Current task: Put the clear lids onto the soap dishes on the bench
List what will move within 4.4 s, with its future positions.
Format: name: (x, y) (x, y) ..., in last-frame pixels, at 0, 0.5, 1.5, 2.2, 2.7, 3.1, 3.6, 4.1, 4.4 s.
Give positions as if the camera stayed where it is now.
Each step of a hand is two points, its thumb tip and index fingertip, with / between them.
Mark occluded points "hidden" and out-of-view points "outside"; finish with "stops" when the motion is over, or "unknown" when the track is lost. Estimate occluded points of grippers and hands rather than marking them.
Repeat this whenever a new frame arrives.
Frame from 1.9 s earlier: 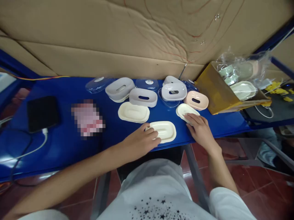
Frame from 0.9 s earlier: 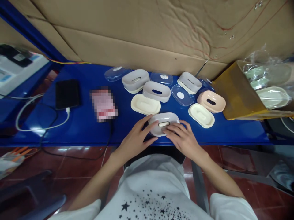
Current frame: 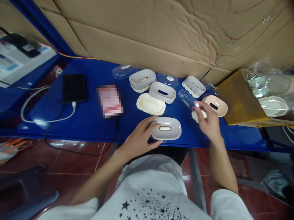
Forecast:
cream soap dish base: (166, 130) (166, 132) hidden hidden hidden (182, 121) (187, 101) stops
cream soap dish base: (151, 105) (151, 105) (151, 105) (151, 105) (151, 105) (151, 105) (151, 108) (159, 123) (159, 122)
cream soap dish base: (198, 116) (198, 116) (198, 116) (198, 116) (198, 116) (198, 116) (202, 116) (198, 125) (189, 124)
grey slotted soap dish insert: (166, 128) (166, 131) (165, 132) (168, 132) (169, 130) (182, 119) (187, 101) stops
clear plastic lid: (189, 101) (172, 127) (166, 131) (169, 131) (170, 129) (182, 118) (187, 99) stops
left hand: (160, 139)/(162, 125) (160, 142)/(163, 119) (163, 143)/(164, 121) (160, 141)/(164, 121) (160, 139)/(164, 120) (158, 133)/(162, 118) (151, 123)/(155, 115) (157, 134)/(160, 131) (157, 133)/(159, 129)
right hand: (196, 108)/(192, 103) (184, 115)/(176, 111) (162, 143)/(160, 128) (165, 143)/(165, 125) (165, 141)/(166, 125) (176, 128)/(180, 118) (199, 120)/(200, 109) (199, 136)/(196, 130) (203, 128)/(201, 118)

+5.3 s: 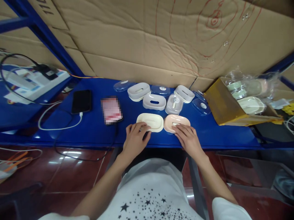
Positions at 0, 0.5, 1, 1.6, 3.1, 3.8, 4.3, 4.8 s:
cream soap dish base: (150, 122) (146, 118) (146, 118) (146, 118) (159, 131) (145, 118) stops
cream soap dish base: (177, 125) (176, 126) (174, 129) (172, 128) hidden (203, 112) stops
cream soap dish base: (183, 98) (183, 98) (183, 98) (183, 98) (185, 100) (173, 131) (167, 131) (167, 132)
grey slotted soap dish insert: (185, 93) (185, 93) (185, 93) (185, 93) (188, 98) (174, 129) (167, 130) (167, 131)
peach slotted soap dish insert: (177, 123) (176, 125) (174, 127) (173, 127) (204, 111) stops
clear plastic lid: (202, 106) (201, 113) (177, 126) (172, 124) (203, 109) stops
left hand: (148, 131)/(150, 129) (167, 140)/(174, 134) (166, 134)/(168, 131) (166, 134)/(168, 121) (151, 137)/(152, 137) (151, 133)/(155, 125) (160, 140)/(163, 134) (159, 141)/(162, 130)
right hand: (177, 135)/(172, 128) (195, 123)/(201, 114) (184, 138)/(182, 126) (179, 138)/(175, 125) (188, 106)/(190, 101) (180, 143)/(177, 133) (179, 139)/(174, 129) (194, 97)/(198, 90)

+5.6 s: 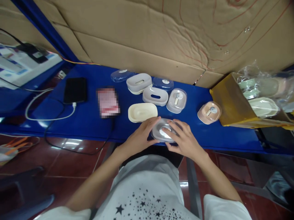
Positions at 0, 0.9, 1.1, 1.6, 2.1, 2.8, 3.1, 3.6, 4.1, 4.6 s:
cream soap dish base: (143, 112) (153, 126) (152, 122) (153, 120) (152, 119) (152, 118) (151, 120) (152, 121) (151, 122) (174, 99)
cream soap dish base: (164, 132) (196, 118) stops
grey slotted soap dish insert: (164, 131) (197, 118) stops
grey slotted soap dish insert: (155, 96) (155, 96) (156, 98) (153, 118) (152, 118) (151, 116) (151, 118) (152, 121) (152, 121) (174, 98)
clear plastic lid: (165, 130) (198, 116) stops
clear plastic lid: (163, 83) (163, 83) (163, 83) (163, 83) (163, 83) (164, 93) (164, 102) (152, 117) (152, 120) (175, 97)
left hand: (159, 140)/(160, 117) (144, 133)/(145, 131) (142, 132)/(144, 123) (146, 130)/(150, 123) (145, 129)/(149, 123) (145, 129)/(148, 122) (144, 129)/(145, 124) (145, 130)/(140, 111) (146, 131)/(141, 111) (140, 102)/(139, 90)
right hand: (168, 140)/(164, 128) (165, 113)/(159, 102) (160, 107)/(156, 103) (162, 127)/(156, 126) (156, 123)/(154, 120) (159, 101)/(160, 87) (165, 109)/(159, 100) (157, 125)/(153, 111) (153, 130)/(148, 117) (160, 122)/(155, 111)

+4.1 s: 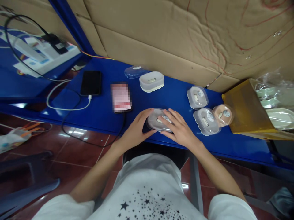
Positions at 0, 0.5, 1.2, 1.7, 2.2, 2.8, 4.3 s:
cream soap dish base: (160, 121) (185, 101) stops
cream soap dish base: (152, 87) (152, 87) (152, 87) (163, 98) (168, 129) (191, 131) (179, 130)
grey slotted soap dish insert: (161, 120) (186, 100) stops
grey slotted soap dish insert: (152, 80) (152, 80) (162, 123) (184, 128) (165, 126) (187, 128) (175, 127)
clear plastic lid: (162, 119) (187, 99) stops
clear plastic lid: (135, 71) (135, 71) (135, 71) (135, 71) (135, 71) hidden (177, 126)
left hand: (156, 130)/(154, 110) (152, 100)/(152, 89) (153, 133)/(154, 129) (159, 108)/(158, 103) (157, 138)/(164, 115) unknown
right hand: (163, 130)/(159, 116) (171, 123)/(166, 111) (161, 134)/(157, 126) (182, 139)/(181, 128) (163, 139)/(159, 129) (184, 141)/(184, 131) (178, 136)/(182, 119)

